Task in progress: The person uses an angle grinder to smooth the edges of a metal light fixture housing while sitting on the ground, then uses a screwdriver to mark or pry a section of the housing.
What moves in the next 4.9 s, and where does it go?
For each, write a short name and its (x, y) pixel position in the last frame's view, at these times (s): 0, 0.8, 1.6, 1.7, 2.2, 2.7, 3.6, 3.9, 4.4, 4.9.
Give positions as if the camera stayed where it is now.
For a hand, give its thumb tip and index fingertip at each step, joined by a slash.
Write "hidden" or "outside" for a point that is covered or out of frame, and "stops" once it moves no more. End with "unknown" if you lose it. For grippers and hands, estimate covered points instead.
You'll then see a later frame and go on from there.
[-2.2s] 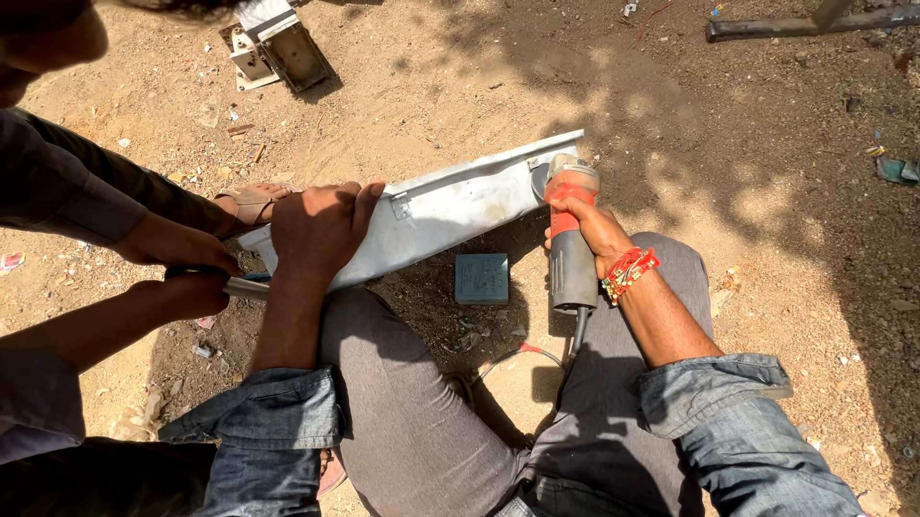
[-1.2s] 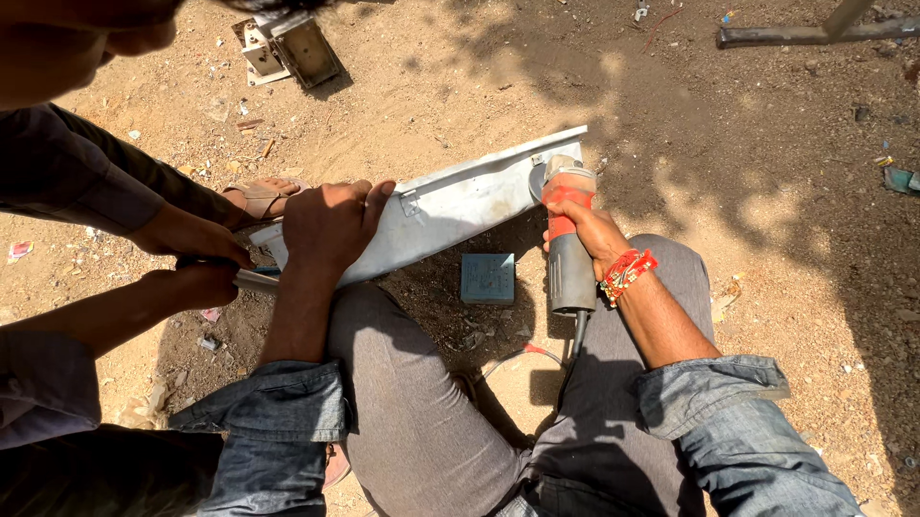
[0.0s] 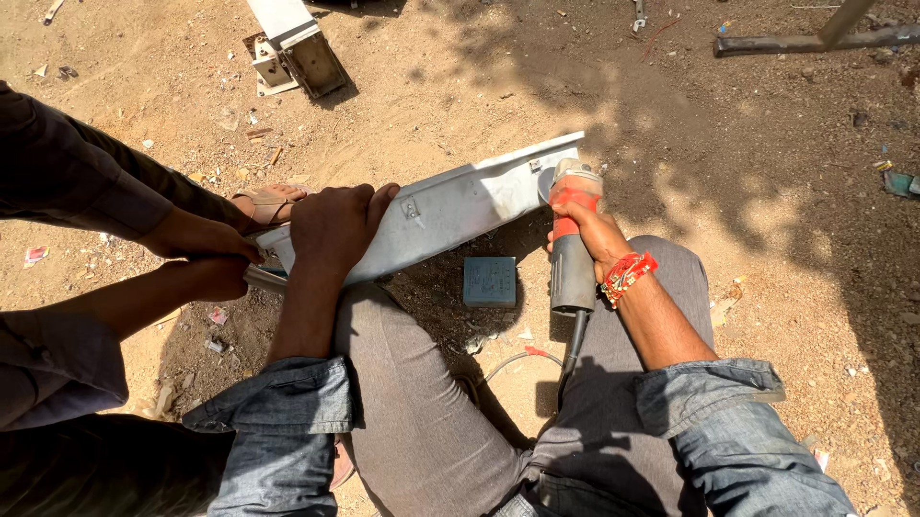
red and grey angle grinder: (574, 233) (645, 233) (711, 254) (718, 256) (714, 250) (704, 245) (717, 255) (723, 249) (737, 260) (725, 266)
white metal light fixture housing: (431, 213) (433, 229) (436, 224) (442, 217) (442, 217) (442, 217) (446, 211) (460, 200) (554, 245) (554, 245)
left hand: (396, 190)/(364, 214) (452, 230)/(459, 211) (515, 147)/(526, 141) (585, 207)/(575, 204) (671, 360)/(625, 341) (461, 276)/(387, 216) (364, 195)/(331, 207) (378, 219)/(341, 184) (548, 207)/(484, 83) (390, 155)/(333, 165)
right hand: (558, 207)/(558, 214) (648, 205)/(628, 213) (731, 221)/(696, 221) (735, 224)/(700, 220) (732, 235)/(700, 236) (731, 225)/(694, 231) (743, 224)/(702, 225) (746, 229)/(705, 225) (763, 230)/(722, 221) (756, 235)/(712, 227)

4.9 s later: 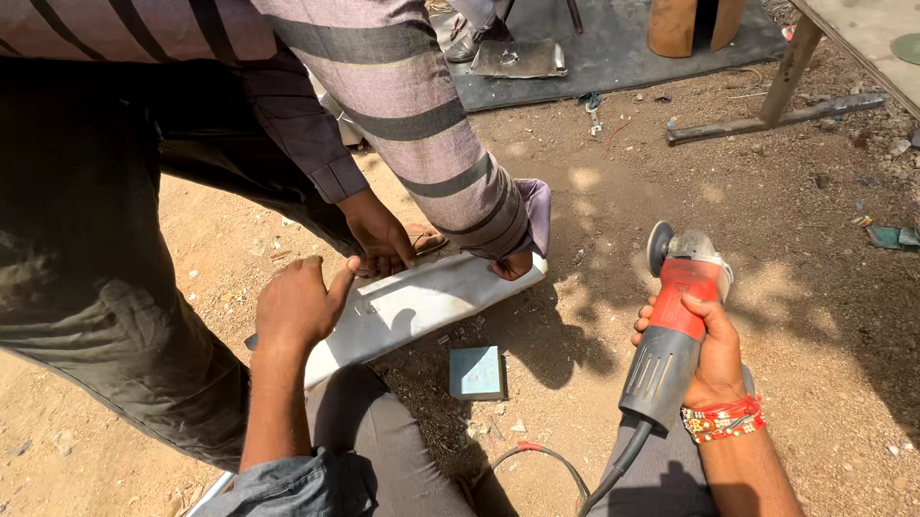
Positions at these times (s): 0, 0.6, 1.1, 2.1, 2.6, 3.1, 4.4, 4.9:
red and grey angle grinder: (676, 327) (666, 327) (678, 326) (683, 321) (788, 271) (801, 331) (771, 353) (749, 316)
white metal light fixture housing: (410, 309) (410, 309) (410, 309) (418, 305) (413, 304) (432, 293) (416, 284) (415, 300)
left hand: (359, 261)/(319, 273) (375, 195)/(430, 171) (398, 226)/(405, 213) (351, 282)/(338, 303) (349, 284)/(338, 302) (432, 196)/(403, 133) (324, 274)/(313, 271) (322, 282)/(312, 291)
right hand: (692, 295)/(658, 293) (680, 296)/(647, 296) (691, 293)/(659, 292) (729, 290)/(676, 285) (813, 245)/(792, 249) (746, 327)/(805, 352) (763, 377)/(786, 374) (627, 152)/(632, 159)

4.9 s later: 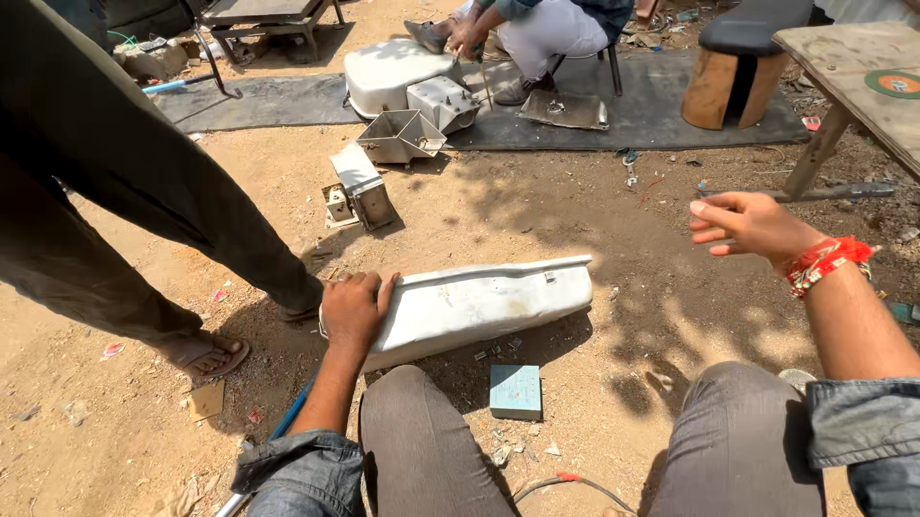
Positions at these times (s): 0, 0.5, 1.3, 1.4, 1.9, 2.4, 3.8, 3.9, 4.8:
white metal light fixture housing: (467, 309) (457, 307) (457, 285) (456, 287) (449, 295) (450, 303) (456, 310) stops
left hand: (392, 275)/(377, 282) (377, 253)/(369, 274) (365, 226)/(358, 268) (365, 230)/(359, 271) (354, 242)/(344, 266) (352, 251)/(346, 280) (346, 255)/(336, 280) (347, 255)/(338, 280) (371, 273)/(349, 291)
right hand: (699, 205)/(696, 212) (644, 141)/(627, 163) (453, 268)/(444, 257) (450, 258)/(444, 246) (540, 261)/(536, 233) (536, 282)/(525, 255) (597, 132)/(562, 152) stops

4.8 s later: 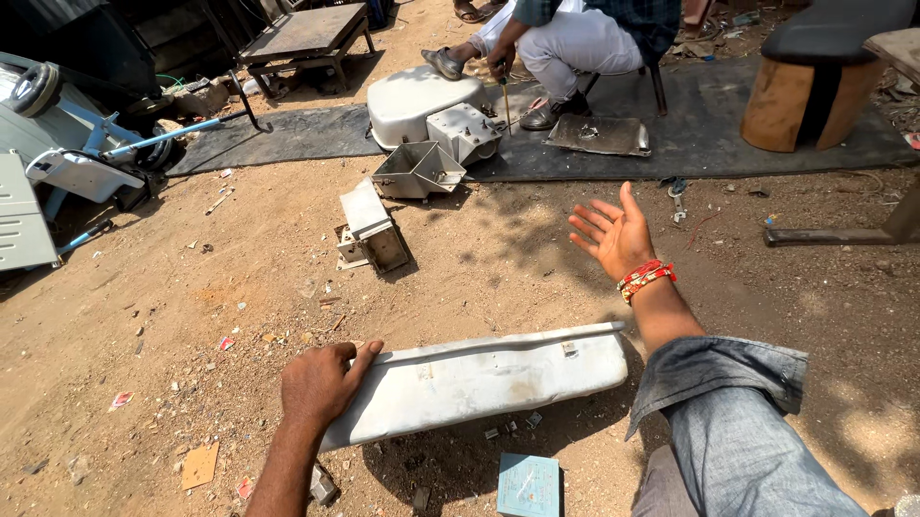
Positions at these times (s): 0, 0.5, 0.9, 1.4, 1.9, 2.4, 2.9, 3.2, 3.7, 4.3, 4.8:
white metal light fixture housing: (474, 383) (475, 381) (474, 384) (479, 383) (476, 383) (472, 389) (467, 391) (449, 391) (430, 408) (412, 401) (435, 391)
long yellow screwdriver with green handle: (506, 101) (506, 101) (506, 101) (506, 101) (572, 126) (638, 152) (610, 199) (629, 351) (572, 456) (574, 456) (579, 466)
left hand: (376, 348)/(355, 362) (371, 342)/(358, 357) (370, 343)/(358, 361) (370, 344)/(357, 359) (404, 368)/(371, 370) (410, 372)/(374, 376) (423, 371)/(386, 376) (430, 361)/(395, 371) (428, 364)/(390, 382) (373, 350)/(349, 359) (401, 321)/(375, 322)
right hand: (630, 186)/(592, 201) (630, 183)/(593, 199) (634, 182)/(594, 198) (627, 175)/(582, 190) (623, 170)/(579, 187) (658, 149)/(636, 171) (588, 210)/(581, 204) (629, 261)/(592, 258) (562, 405)/(557, 388) (586, 464)/(595, 450) (594, 480)/(610, 438)

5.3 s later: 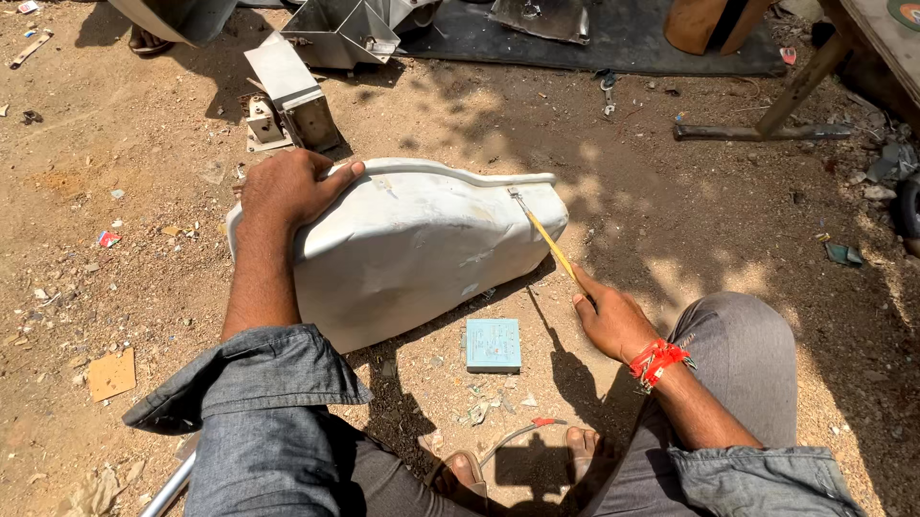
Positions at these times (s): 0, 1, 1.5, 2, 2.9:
white metal light fixture housing: (402, 247) (408, 251) (420, 243) (434, 246) (392, 252)
long yellow screwdriver with green handle: (568, 267) (531, 285) (529, 281) (545, 273) (659, 162)
left hand: (364, 169)/(326, 177) (372, 188)/(341, 188) (394, 210)/(364, 211) (437, 200)/(397, 211) (343, 182)/(309, 186)
right hand: (574, 295)/(575, 257) (524, 319)/(540, 288) (514, 313)/(532, 286) (537, 287)/(550, 262) (567, 183)/(565, 175)

